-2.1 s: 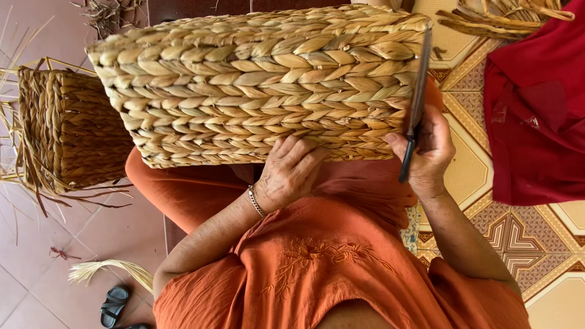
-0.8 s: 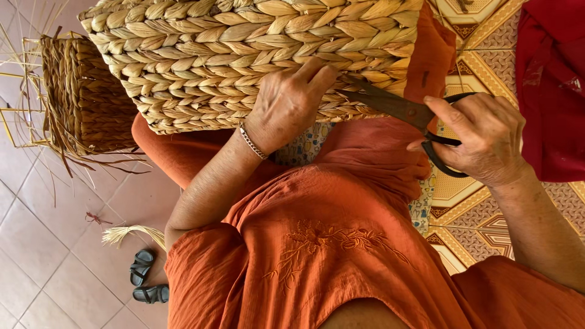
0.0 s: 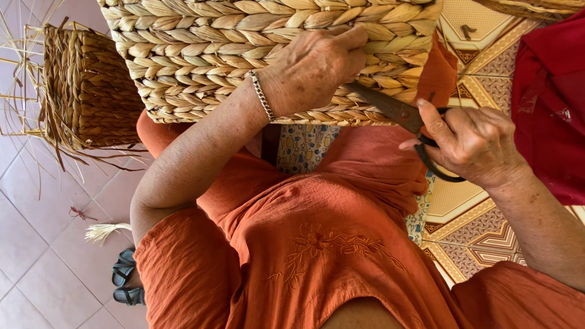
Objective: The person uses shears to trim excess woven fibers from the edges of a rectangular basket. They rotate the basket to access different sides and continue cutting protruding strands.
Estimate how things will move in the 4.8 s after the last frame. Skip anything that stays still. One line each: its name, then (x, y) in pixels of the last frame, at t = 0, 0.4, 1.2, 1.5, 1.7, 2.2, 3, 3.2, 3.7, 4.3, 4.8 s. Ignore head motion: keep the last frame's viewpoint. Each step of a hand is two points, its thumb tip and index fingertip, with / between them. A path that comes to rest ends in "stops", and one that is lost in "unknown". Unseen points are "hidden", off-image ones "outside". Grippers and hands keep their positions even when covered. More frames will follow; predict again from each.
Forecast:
rectangular woven basket: (274, 46) (263, 66) (281, 62) (279, 60) (275, 59) (271, 55) (269, 44) stops
black-handled metal shears: (407, 116) (426, 111) (347, 117) (331, 118) (329, 117) (319, 125) (295, 92) (281, 88) (267, 84) (321, 48) (314, 69)
left hand: (342, 63)/(353, 65) (229, 58)/(230, 58) (250, 105)/(246, 99) (249, 109)/(245, 102) (247, 109)/(242, 105) (248, 112)/(243, 108) (179, 88)/(174, 76) (191, 88)/(183, 79) (195, 91)/(184, 76) (118, 91)/(124, 102) (194, 111)/(183, 112)
right hand: (403, 144)/(419, 96) (416, 147)/(439, 96) (366, 137)/(355, 101) (356, 129)/(328, 101) (355, 132)/(328, 100) (327, 140)/(322, 103) (311, 123)/(299, 70) (299, 115)/(279, 67) (286, 111)/(267, 63) (325, 93)/(321, 42) (325, 112)/(314, 53)

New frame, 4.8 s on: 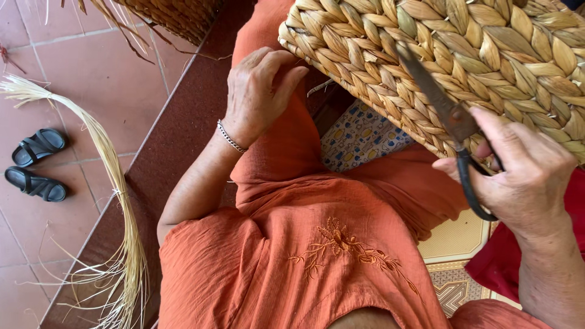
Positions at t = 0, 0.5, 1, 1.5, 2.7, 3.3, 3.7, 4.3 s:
rectangular woven basket: (443, 69) (443, 69) (437, 73) (448, 77) (460, 77) (444, 84) (445, 85) (476, 65)
black-handled metal shears: (459, 121) (455, 123) (440, 135) (423, 125) (411, 116) (584, 141) outside outside
left hand: (303, 70)/(290, 61) (279, 82)/(279, 89) (361, 70)/(358, 57) (345, 65)/(348, 60) (329, 71)/(321, 43) (324, 40)/(310, 15) outside outside
right hand: (434, 159)/(474, 111) (436, 154)/(462, 114) (425, 168)/(464, 123) (411, 156)/(445, 114) (396, 151)/(437, 104) (557, 154)/(571, 138) outside outside

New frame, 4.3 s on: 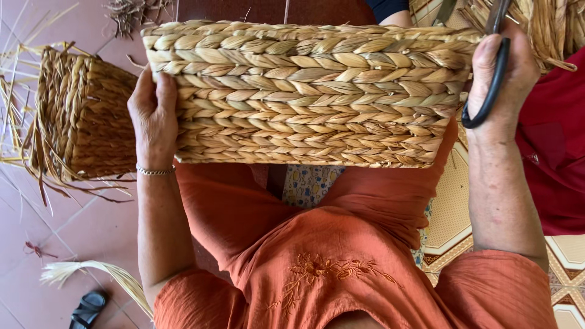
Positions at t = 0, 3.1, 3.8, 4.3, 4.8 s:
rectangular woven basket: (311, 94) hidden hidden (304, 82) (304, 82)
black-handled metal shears: (492, 46) outside (416, 23) (373, 57) (355, 72)
right hand: (493, 38)/(486, 21) (362, 42)/outside (408, 65)/(418, 30) (374, 95)/(383, 49) (361, 110)/(365, 60)

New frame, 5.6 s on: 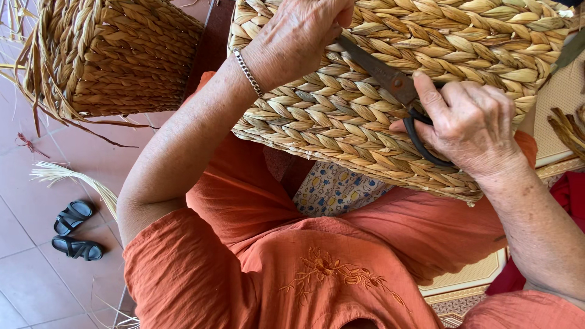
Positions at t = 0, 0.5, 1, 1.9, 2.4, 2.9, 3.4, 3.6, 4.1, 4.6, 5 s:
rectangular woven basket: (384, 87) (381, 87) (390, 88) (382, 51) (377, 51) (385, 60) (392, 63) (397, 65) (394, 60) (402, 63) (402, 63)
black-handled metal shears: (400, 86) (393, 87) (537, 174) outside (580, 126) (557, 150) (500, 211) (495, 210) (481, 182) (469, 183) (475, 185)
left hand: (330, 23)/(334, 23) (331, 14)/(333, 14) (202, 23)/(200, 23) (244, 6)/outside outside (327, 40)/(335, 30) (456, 134)/(467, 132) (456, 137)/(471, 133) (473, 127)/(478, 121) (474, 82)/(473, 87) (407, 67)/(405, 67)
right hand: (392, 127)/(420, 75) (385, 122)/(412, 72) (534, 134)/(534, 125) outside outside (543, 150)/(552, 137) (475, 230)/(520, 213) (470, 227)/(517, 211) (469, 198)/(507, 183) (454, 198)/(493, 177) (456, 201)/(498, 180)

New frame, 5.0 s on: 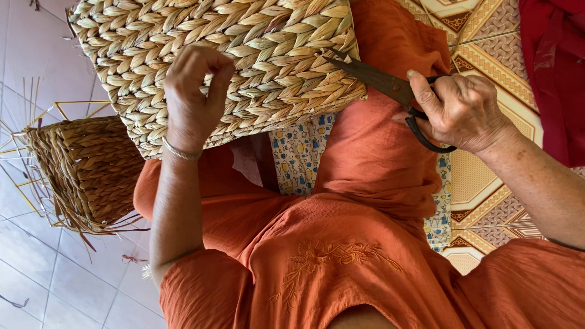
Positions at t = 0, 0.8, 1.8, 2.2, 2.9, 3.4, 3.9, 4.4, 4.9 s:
rectangular woven basket: (219, 64) (216, 67) (182, 61) (179, 47) (196, 57) (175, 79) (204, 68) (212, 58) (212, 58)
black-handled metal shears: (399, 90) (399, 82) outside outside outside (370, 37) outside (337, 4) (257, 105)
left hand: (232, 60)/(229, 64) (265, 120)/(249, 90) (44, 112)/(58, 87) (86, 145)/(83, 115) (94, 165)/(89, 139) (120, 188)/(106, 165) (146, 185)/(144, 175) (143, 166)/(144, 165) (160, 165)/(143, 166)
right hand: (399, 117)/(413, 71) (392, 109)/(411, 64) outside outside outside outside outside (326, 52)/(326, 1) (277, 133)/(253, 87)

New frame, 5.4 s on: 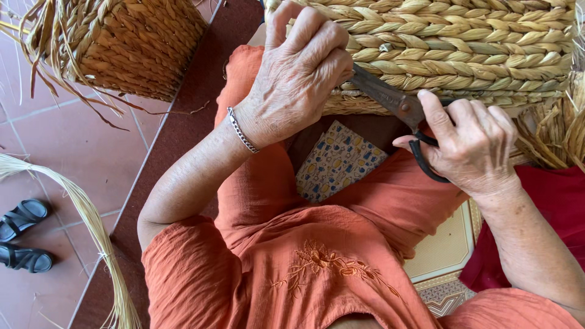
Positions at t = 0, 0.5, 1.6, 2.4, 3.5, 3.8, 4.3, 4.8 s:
rectangular woven basket: (425, 50) (425, 50) (425, 50) (425, 50) (425, 50) (420, 45) (425, 45) (410, 49)
black-handled metal shears: (407, 108) (432, 104) (397, 99) (437, 94) (408, 117) (412, 117) (388, 121) (566, 105)
left hand: (333, 81)/(339, 66) (308, 112)/(310, 108) (307, 39)/(318, 22) (307, 76)/(311, 66) (268, 35)/outside (301, 69)/(270, 14) (305, 78)/(272, 22) outside
right hand: (396, 140)/(426, 91) (408, 136)/(444, 87) (385, 137)/(413, 76) (417, 137)/(458, 79) (415, 162)/(414, 112) (418, 165)/(412, 107) (408, 155)/(397, 109) (532, 121)/(554, 96)

